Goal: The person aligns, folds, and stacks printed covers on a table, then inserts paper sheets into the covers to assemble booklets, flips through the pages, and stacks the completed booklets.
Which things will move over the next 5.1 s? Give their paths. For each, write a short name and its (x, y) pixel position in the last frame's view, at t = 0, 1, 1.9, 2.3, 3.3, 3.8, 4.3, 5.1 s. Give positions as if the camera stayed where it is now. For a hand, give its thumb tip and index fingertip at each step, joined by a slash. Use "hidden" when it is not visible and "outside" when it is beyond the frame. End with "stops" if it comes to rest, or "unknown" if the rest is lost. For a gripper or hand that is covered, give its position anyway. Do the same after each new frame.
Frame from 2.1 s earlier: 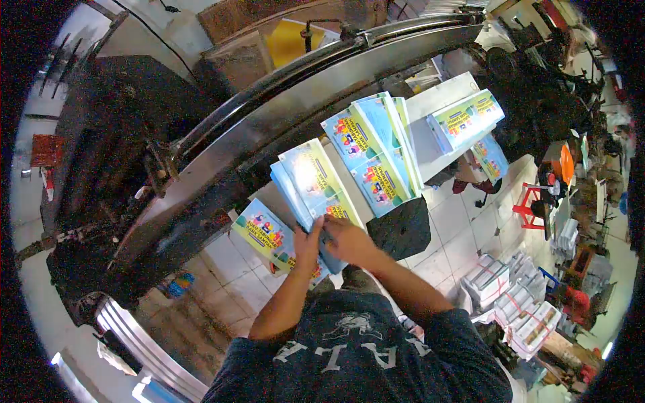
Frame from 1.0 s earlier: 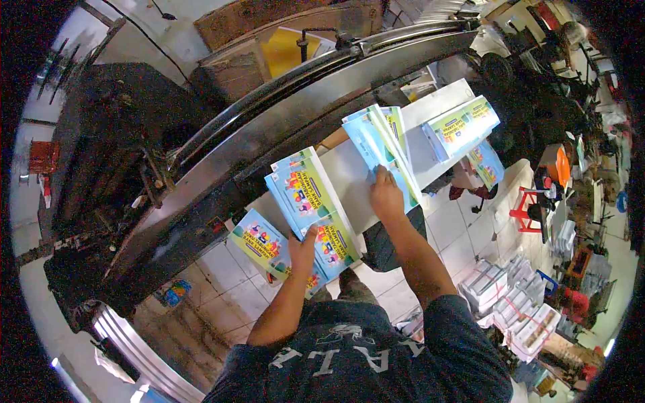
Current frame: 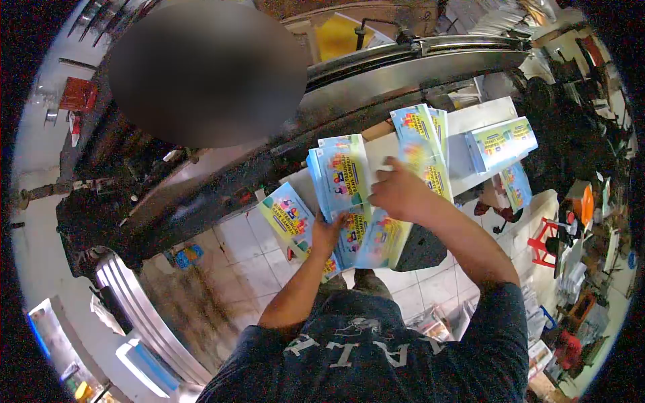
stack of blue booklets: (341, 201) (364, 200) (364, 200) (359, 200) (353, 205) stops
small batch of blue booklets: (393, 224) (405, 168) hidden hidden hidden hidden hidden hidden
small pile of blue booklets: (423, 146) (423, 146) (423, 146) (423, 146) (423, 146) (423, 146) (438, 156) (420, 237)
left hand: (344, 215)/(334, 208) (360, 208)/(345, 201) (369, 209)/(344, 198) (353, 205)/(337, 201) (352, 202)/(334, 198) (345, 211)/(330, 197) (355, 213)/(338, 201) (354, 212)/(332, 199)
right hand: (386, 205)/(385, 202) (391, 204)/(421, 185) (379, 211)/(390, 191) (381, 193)/(394, 187) (440, 180)/(441, 164) (385, 226)/(383, 210) (438, 166)/(451, 155) (430, 205)/(430, 205)

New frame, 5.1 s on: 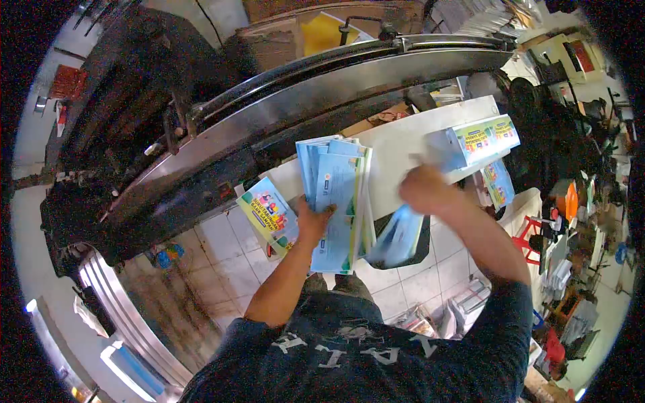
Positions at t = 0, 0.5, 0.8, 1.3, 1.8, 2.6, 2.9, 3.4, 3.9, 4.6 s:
stack of blue booklets: (336, 201) (338, 194) (350, 191) (379, 191) (368, 194) (355, 188) (357, 189) (336, 317) (261, 363) (343, 194)
left hand: (333, 206)/(311, 194) (332, 205)/(310, 196) (356, 212)/(338, 189) (360, 204)/(377, 174) (324, 205)/(334, 175) (314, 207)/(292, 163) (316, 196)/(295, 163) outside outside (291, 215)/(274, 191)
right hand: (411, 198)/(411, 198) (355, 201)/(377, 188) (362, 200)/(377, 185) (406, 220)/(435, 186) (399, 206)/(406, 195) (392, 211)/(413, 183) (396, 214)/(401, 196) (342, 260)/(324, 244) (267, 298)/(247, 279) (397, 206)/(400, 195)

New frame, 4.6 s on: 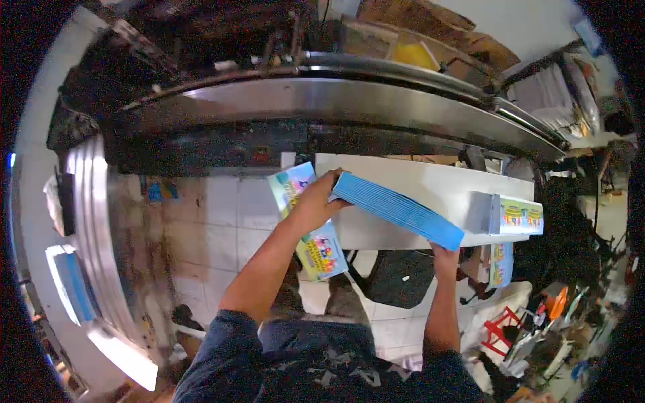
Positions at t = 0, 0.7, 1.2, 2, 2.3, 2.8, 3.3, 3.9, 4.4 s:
stack of blue booklets: (397, 210) (381, 205) (384, 201) (386, 197) (387, 196) (384, 198) (386, 195) (386, 206) (391, 212)
left hand: (348, 205)/(340, 174) (355, 213)/(334, 167) (350, 223)/(332, 189) (346, 219)/(330, 195) (348, 218)/(333, 194) (356, 217)/(336, 192) (363, 202)/(341, 190) (377, 210)/(369, 200) (396, 194)/(390, 187)
right hand: (432, 243)/(437, 235) (385, 242)/(403, 188) (384, 239)/(413, 188) (387, 223)/(415, 179) (406, 217)/(412, 189) (393, 230)/(399, 215) (393, 230)/(399, 212) (393, 221)/(408, 186) (409, 200)/(420, 183)

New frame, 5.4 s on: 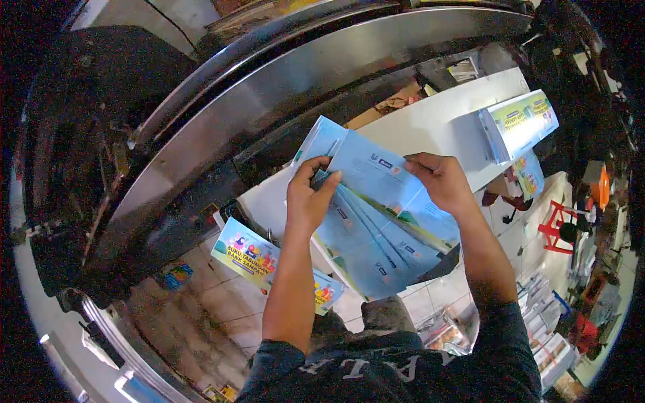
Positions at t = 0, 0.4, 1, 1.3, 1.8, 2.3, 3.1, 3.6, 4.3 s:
stack of blue booklets: (365, 222) (352, 233) (366, 247) (407, 249) hidden hidden hidden hidden hidden
handful of blue booklets: (393, 186) (436, 144) (417, 192) (463, 175) (312, 373) outside outside outside outside
left hand: (336, 174)/(327, 162) (333, 166)/(321, 149) (345, 168)/(339, 161) (339, 167)/(329, 156) (257, 390)/(260, 365) outside outside outside outside
right hand: (408, 168)/(405, 165) (469, 129)/(467, 123) (425, 183)/(426, 166) (485, 168)/(483, 144) (406, 330)/(368, 306) outside/(218, 402) outside outside outside

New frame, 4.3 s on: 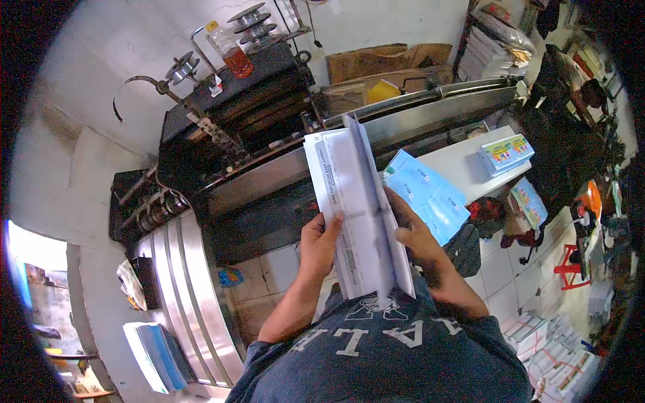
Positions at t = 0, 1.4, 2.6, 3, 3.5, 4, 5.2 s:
handful of blue booklets: (360, 212) (362, 206) (362, 192) (364, 199) (372, 203) (364, 196) (405, 202)
left hand: (339, 215)/(345, 211) (351, 216)/(356, 212) (373, 220)/(370, 215) (370, 222)/(368, 212) (360, 213)/(365, 214) (363, 216)/(358, 208) (408, 208)/(384, 204)
right hand: (395, 232)/(386, 189) (387, 229)/(392, 210) (388, 239)/(394, 222) (385, 237)/(391, 218) (407, 228)/(404, 208) (393, 231)/(398, 196) (421, 198)/(423, 185)

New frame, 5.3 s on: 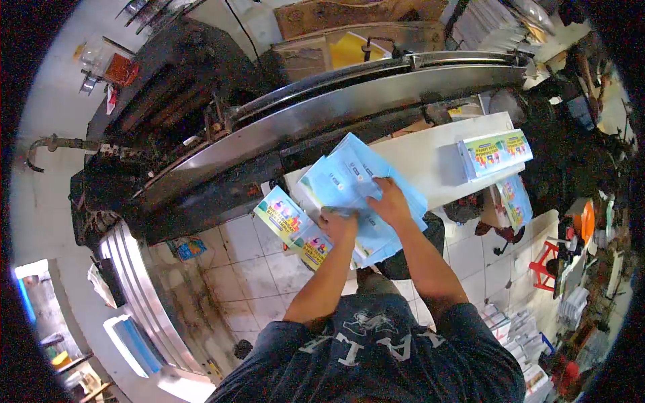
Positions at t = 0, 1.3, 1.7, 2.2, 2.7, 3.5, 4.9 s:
stack of blue booklets: (363, 196) (399, 204) (368, 283) (382, 220) (378, 194) stops
left hand: (353, 211)/(320, 205) (405, 193)/(416, 196) (362, 260)/(379, 262) (325, 231)/(324, 211) (334, 218)/(315, 173) (344, 223)/(328, 193) (347, 205)/(331, 204)
right hand: (366, 200)/(378, 179) (390, 234)/(420, 193) (431, 271)/(413, 244) (441, 225)/(444, 211) (425, 205)/(430, 175) (418, 205)/(433, 174) (372, 190)/(384, 165)

